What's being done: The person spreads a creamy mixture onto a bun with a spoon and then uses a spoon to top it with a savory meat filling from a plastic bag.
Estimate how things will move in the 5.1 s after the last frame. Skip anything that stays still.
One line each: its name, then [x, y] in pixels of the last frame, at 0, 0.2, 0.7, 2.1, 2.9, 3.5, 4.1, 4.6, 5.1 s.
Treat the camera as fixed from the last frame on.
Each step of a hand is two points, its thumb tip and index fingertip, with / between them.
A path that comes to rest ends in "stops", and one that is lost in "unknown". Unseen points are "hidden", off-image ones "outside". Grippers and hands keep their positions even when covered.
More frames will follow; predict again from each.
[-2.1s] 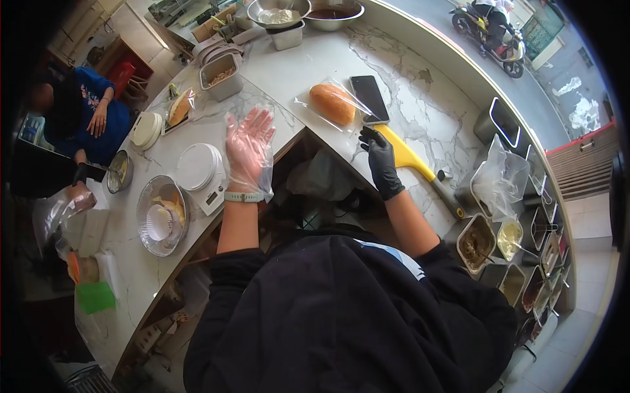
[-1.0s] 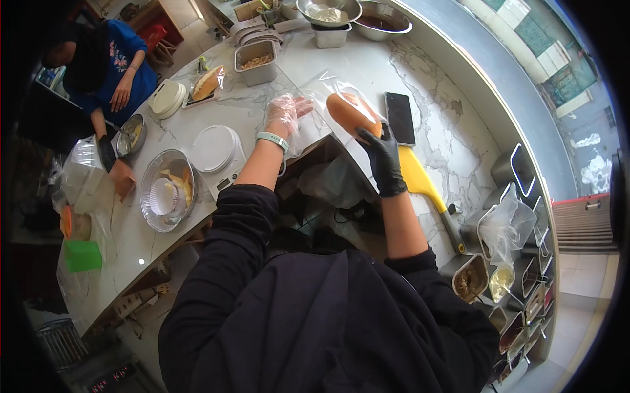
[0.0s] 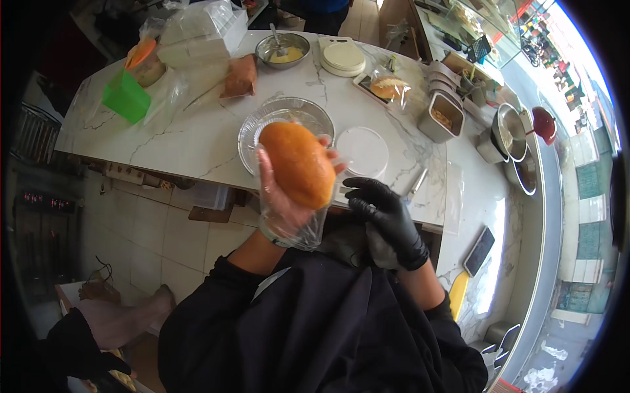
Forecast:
oblong golden bun: [297, 163] [204, 151] [171, 130] [250, 97] [250, 98] [266, 80] [275, 87] [270, 87] [270, 88]
metal spoon: [279, 45] [279, 45] [279, 45] [308, 80] [319, 84] [281, 69] [302, 62] [287, 95] [289, 91]
left hand: [255, 148]/[301, 123] [172, 148]/[207, 123] [146, 127]/[177, 110] [225, 86]/[254, 80] [226, 86]/[255, 82] [246, 64]/[278, 60] [258, 66]/[284, 64] [256, 69]/[277, 67] [255, 71]/[278, 69]
right hand: [351, 204]/[352, 178] [337, 85]/[327, 85] [316, 64]/[316, 67] [310, 55]/[308, 54] [345, 88]/[343, 91] [323, 80]/[317, 69] [330, 68]/[328, 69] [317, 84]/[315, 85] [323, 79]/[322, 79]

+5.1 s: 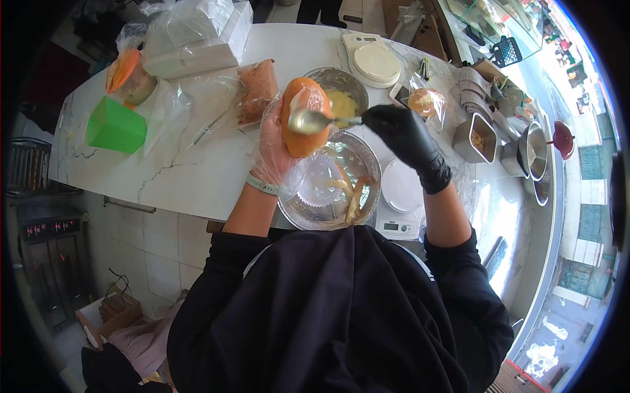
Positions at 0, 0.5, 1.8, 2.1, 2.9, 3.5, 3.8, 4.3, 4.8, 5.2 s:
oblong golden bun: [305, 117] [285, 116] [313, 119] [305, 119] [285, 119] [313, 123] [315, 124] [317, 128] stops
metal spoon: [330, 121] [347, 98] [339, 99] [338, 101] [359, 94] [345, 85] [348, 86] [362, 87] [357, 106] [351, 103]
left hand: [284, 93]/[311, 89] [260, 101]/[283, 89] [287, 94]/[318, 86] [280, 96]/[311, 89] [259, 103]/[283, 90] [283, 97]/[313, 88] [291, 100]/[320, 91] [292, 102]/[320, 94] stops
right hand: [374, 112]/[370, 108] [367, 96]/[370, 100] [380, 99]/[374, 98] [382, 95]/[377, 93] [387, 99]/[380, 101] [384, 112]/[382, 103] [389, 110]/[387, 102] [398, 112]/[397, 101] [396, 116]/[389, 113] [391, 114]/[385, 110]

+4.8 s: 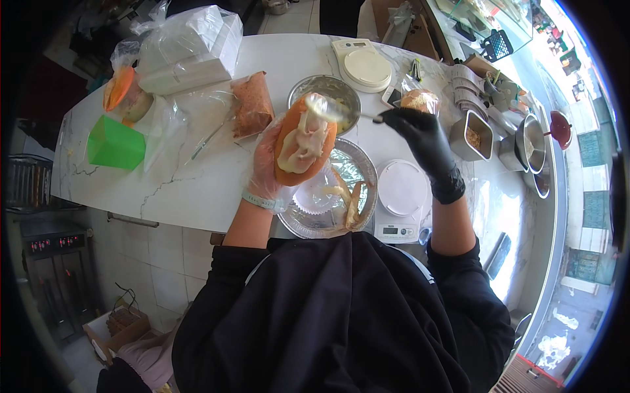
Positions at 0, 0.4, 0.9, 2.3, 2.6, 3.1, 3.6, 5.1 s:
oblong golden bun: [305, 140] [306, 141] [307, 141] [289, 130] [295, 132] [299, 136] [301, 133] [277, 133]
metal spoon: [346, 113] [341, 111] [341, 110] [341, 131] [324, 130] [323, 117] [322, 126] [344, 105]
left hand: [281, 114]/[307, 106] [280, 113]/[310, 108] [289, 114]/[316, 107] [262, 112]/[292, 97] [272, 106]/[302, 96] [280, 106]/[304, 101] [280, 106]/[305, 99] [253, 124]/[275, 109]
right hand: [386, 120]/[379, 118] [381, 119]/[375, 115] [379, 117]/[374, 112] [376, 121]/[372, 117] [366, 126]/[361, 119] [367, 119]/[363, 111] [362, 121]/[357, 113] [365, 105]/[363, 105]

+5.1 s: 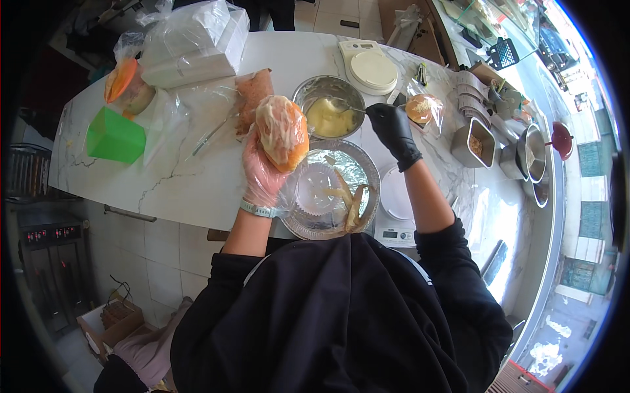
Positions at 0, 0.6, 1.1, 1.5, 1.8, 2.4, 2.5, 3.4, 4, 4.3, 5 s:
oblong golden bun: [282, 133] [290, 112] [293, 107] [307, 115] [305, 119] [303, 123] [308, 128] [299, 122] [292, 118] stops
metal spoon: [349, 107] [357, 108] [330, 92] [343, 82] [339, 112] [332, 140] [344, 104] [343, 97] [327, 145] [321, 147] [319, 123]
left hand: [258, 122]/[280, 108] [260, 107]/[280, 87] [262, 104]/[282, 82] [278, 103]/[303, 84] [276, 104]/[303, 88] [274, 108]/[306, 95] [277, 108]/[309, 97] [271, 104]/[299, 88] [263, 103]/[290, 86] [266, 102]/[295, 89] [264, 105]/[286, 89]
right hand: [371, 108]/[369, 108] [381, 114]/[378, 114] [363, 120]/[362, 109] [380, 107]/[377, 96] [380, 117]/[375, 111] [377, 127]/[372, 123] [385, 113]/[380, 109] [380, 113]/[375, 109] [369, 137]/[365, 131] [364, 139]/[360, 133] [370, 139]/[363, 127]

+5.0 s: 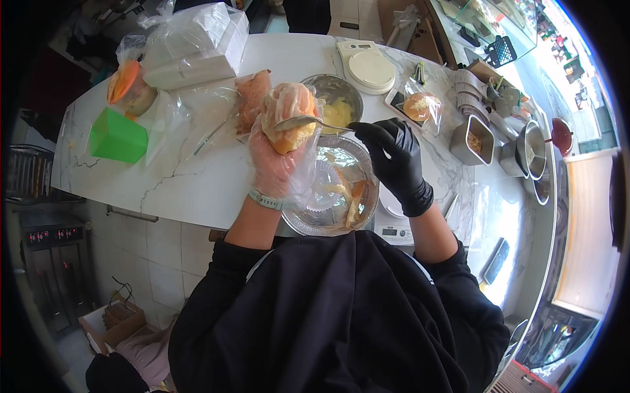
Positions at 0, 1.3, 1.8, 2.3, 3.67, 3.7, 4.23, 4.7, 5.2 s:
oblong golden bun: [289, 118] [296, 113] [294, 117] [272, 122] [263, 108] [263, 109] [274, 107] [272, 113] [300, 115]
metal spoon: [316, 121] [337, 109] [337, 101] [350, 112] [353, 111] [352, 108] [353, 102] [354, 94] [303, 106]
left hand: [263, 105]/[284, 88] [268, 100]/[291, 80] [268, 100]/[293, 87] [247, 120]/[264, 102] [246, 127]/[249, 94] [248, 126]/[250, 96] [266, 119]/[265, 98] [267, 121]/[265, 102] [300, 118]/[295, 100]
right hand: [367, 135]/[359, 123] [374, 126]/[371, 119] [376, 110]/[371, 108] [371, 110]/[370, 111] [376, 116]/[372, 116] [379, 115]/[374, 116] [372, 108]/[371, 106] [384, 112]/[379, 110] [350, 122]/[341, 109]

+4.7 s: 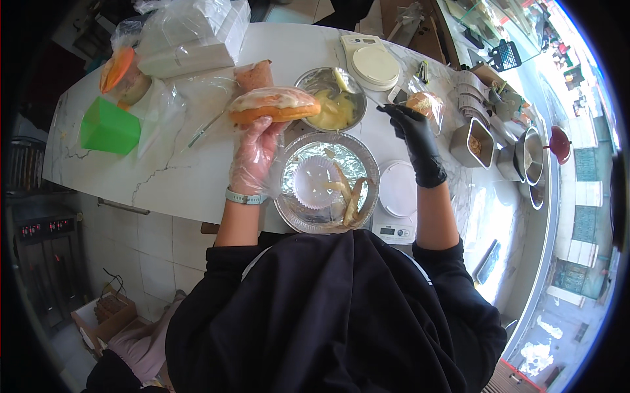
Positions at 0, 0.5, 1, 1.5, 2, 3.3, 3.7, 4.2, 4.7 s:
oblong golden bun: [274, 105] [304, 109] [298, 102] [298, 98] [291, 97] [310, 93] [308, 91] [307, 89] [294, 92]
metal spoon: [358, 89] [308, 101] [342, 100] [363, 90] [334, 94] [326, 86] [333, 83] [341, 87] [376, 93]
left hand: [268, 114]/[267, 93] [303, 113]/[299, 93] [295, 109]/[290, 89] [305, 109]/[290, 85] [313, 111]/[283, 86] [315, 104]/[299, 82] unknown
right hand: [389, 110]/[383, 108] [357, 120]/[349, 106] [385, 123]/[380, 110] [397, 122]/[396, 110] [375, 116]/[372, 103] [375, 105]/[370, 95] [378, 106]/[373, 94] [391, 106]/[387, 96] [406, 115]/[404, 107]

